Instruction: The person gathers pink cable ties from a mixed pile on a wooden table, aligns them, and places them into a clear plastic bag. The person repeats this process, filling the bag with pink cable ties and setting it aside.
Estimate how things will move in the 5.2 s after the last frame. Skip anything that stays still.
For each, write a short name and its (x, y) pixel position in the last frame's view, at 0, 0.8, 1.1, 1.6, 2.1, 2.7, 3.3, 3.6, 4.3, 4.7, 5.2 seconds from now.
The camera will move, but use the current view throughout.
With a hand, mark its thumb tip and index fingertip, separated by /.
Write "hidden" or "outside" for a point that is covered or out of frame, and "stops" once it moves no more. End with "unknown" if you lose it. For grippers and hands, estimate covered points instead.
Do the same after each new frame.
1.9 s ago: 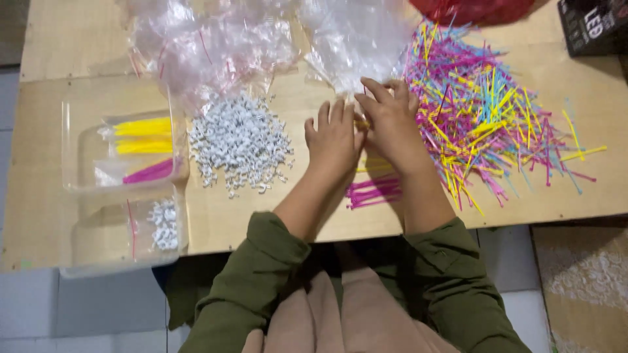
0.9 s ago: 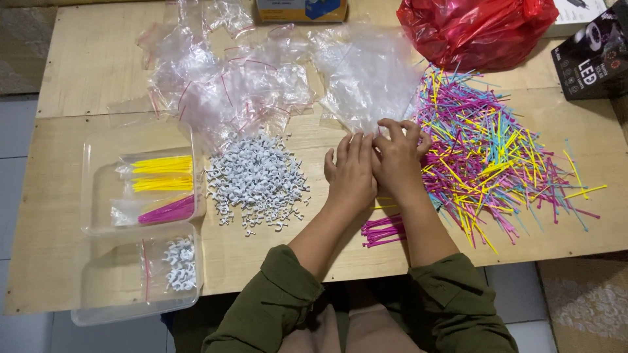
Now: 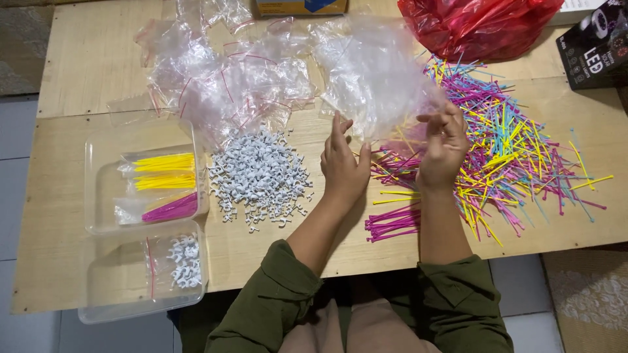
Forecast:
small clear plastic bag: (405, 114) (405, 156) (416, 176) (376, 257) (349, 238) (354, 240) (367, 242) (364, 250) (353, 237) (361, 221) (366, 219)
left hand: (367, 147)/(336, 114) (380, 162)/(385, 158) (388, 200)/(386, 197) (354, 265)/(357, 260) (337, 267)/(343, 266) (344, 280)/(352, 269) (336, 263)/(335, 262) (329, 269)/(327, 269) (333, 262)/(325, 273) (335, 252)/(332, 260) (344, 253)/(339, 249)
right hand: (432, 116)/(420, 124) (435, 140)/(434, 139) (459, 193)/(462, 166) (393, 253)/(396, 246) (360, 267)/(367, 265) (372, 268)/(385, 273) (385, 261)/(389, 253) (400, 267)/(395, 261) (376, 252)/(384, 245) (383, 247)/(391, 251) (394, 242)/(392, 249)

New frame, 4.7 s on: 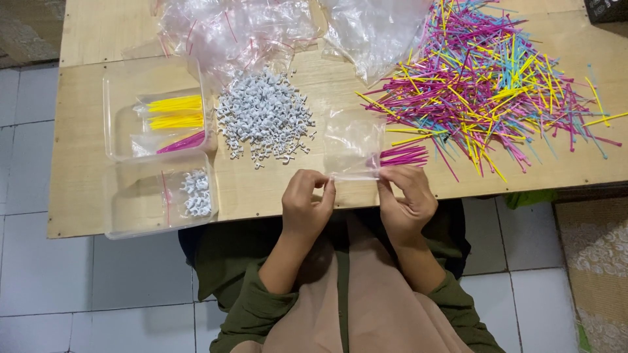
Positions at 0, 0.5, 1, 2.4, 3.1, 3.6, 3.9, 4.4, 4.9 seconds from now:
small clear plastic bag: (353, 146) (358, 145) (344, 145) (346, 157) (343, 165) (342, 172) (346, 175) stops
left hand: (330, 177)/(326, 182) (339, 180)/(334, 175) (323, 154)/(324, 145) (309, 148)/(319, 146) (310, 156)/(322, 153) (302, 160)/(320, 159) (307, 165)/(324, 163) (302, 163)/(318, 166) (306, 166)/(319, 173)
right hand: (374, 170)/(379, 172) (382, 163)/(379, 167) (403, 154)/(408, 139) (364, 158)/(369, 151) (371, 184)/(355, 167) (396, 209)/(346, 180) (406, 190)/(343, 173) (425, 201)/(346, 164) (445, 197)/(332, 175)

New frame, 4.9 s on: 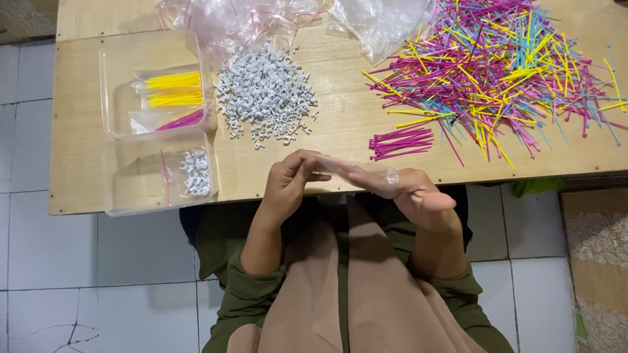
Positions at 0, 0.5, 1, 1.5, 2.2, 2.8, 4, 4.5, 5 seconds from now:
small clear plastic bag: (350, 172) (295, 141) (299, 139) (305, 141) (325, 150) (302, 136) (331, 145) (330, 146) (322, 141)
pink cable tie: hidden (398, 155) (394, 150) (396, 148) (345, 153) (328, 149) (333, 158) hidden hidden
pink cable tie: hidden hidden hidden hidden hidden (390, 146) (347, 153) stops
left hand: (311, 158)/(324, 165) (260, 146)/(271, 148) (261, 146)/(271, 146) (266, 146)/(277, 144) (292, 149)/(305, 147) (266, 144)/(272, 142) (305, 148)/(308, 145) (300, 147)/(307, 144) (290, 144)/(295, 142)
right hand: (461, 199)/(338, 170) (416, 157)/(418, 145) (407, 144)/(411, 145) (424, 141)/(421, 147) (374, 151)/(355, 157) (405, 141)/(410, 140) (377, 148)/(361, 152) (367, 153)/(357, 162) (377, 156)/(367, 148)

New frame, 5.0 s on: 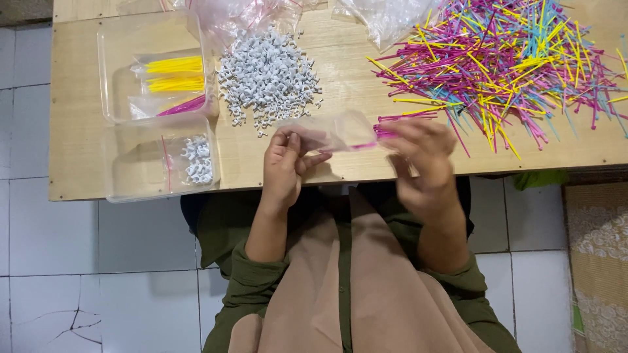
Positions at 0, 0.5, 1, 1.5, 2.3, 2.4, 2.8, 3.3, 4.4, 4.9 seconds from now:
small clear plastic bag: (327, 132) (308, 117) (313, 118) (341, 132) (302, 117) (300, 117) (304, 117) (334, 131) (304, 122) (308, 123)
pink cable tie: (353, 147) (331, 134) (335, 135) (357, 149) hidden hidden hidden hidden hidden hidden
pink cable tie: hidden (394, 137) (397, 136) (365, 144) (335, 127) (333, 126) (336, 126) hidden hidden hidden
pink cable tie: hidden hidden hidden hidden hidden (393, 134) (394, 133) (373, 143) (327, 135) (331, 138)
left hand: (293, 136)/(299, 134) (275, 129)/(280, 126) (280, 130)/(285, 127) (310, 136)/(317, 133) (270, 133)/(276, 129) (268, 133)/(272, 129) (271, 132)/(276, 128) (302, 137)/(310, 134) (272, 135)/(277, 131) (277, 135)/(281, 132)
right hand: (386, 150)/(376, 142) (408, 134)/(414, 133) (413, 128)/(416, 129) (387, 129)/(381, 133) (399, 131)/(405, 131) (403, 129)/(407, 129) (408, 127)/(410, 126) (397, 122)/(390, 126) (404, 135)/(411, 133) (415, 130)/(421, 132)

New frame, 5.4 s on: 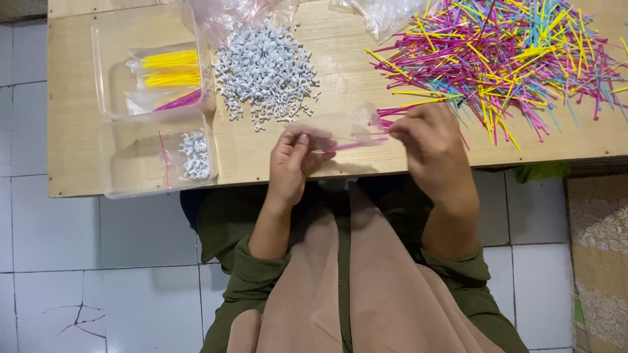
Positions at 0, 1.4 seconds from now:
right hand: (391, 129)/(390, 131) (385, 143)/(381, 137)

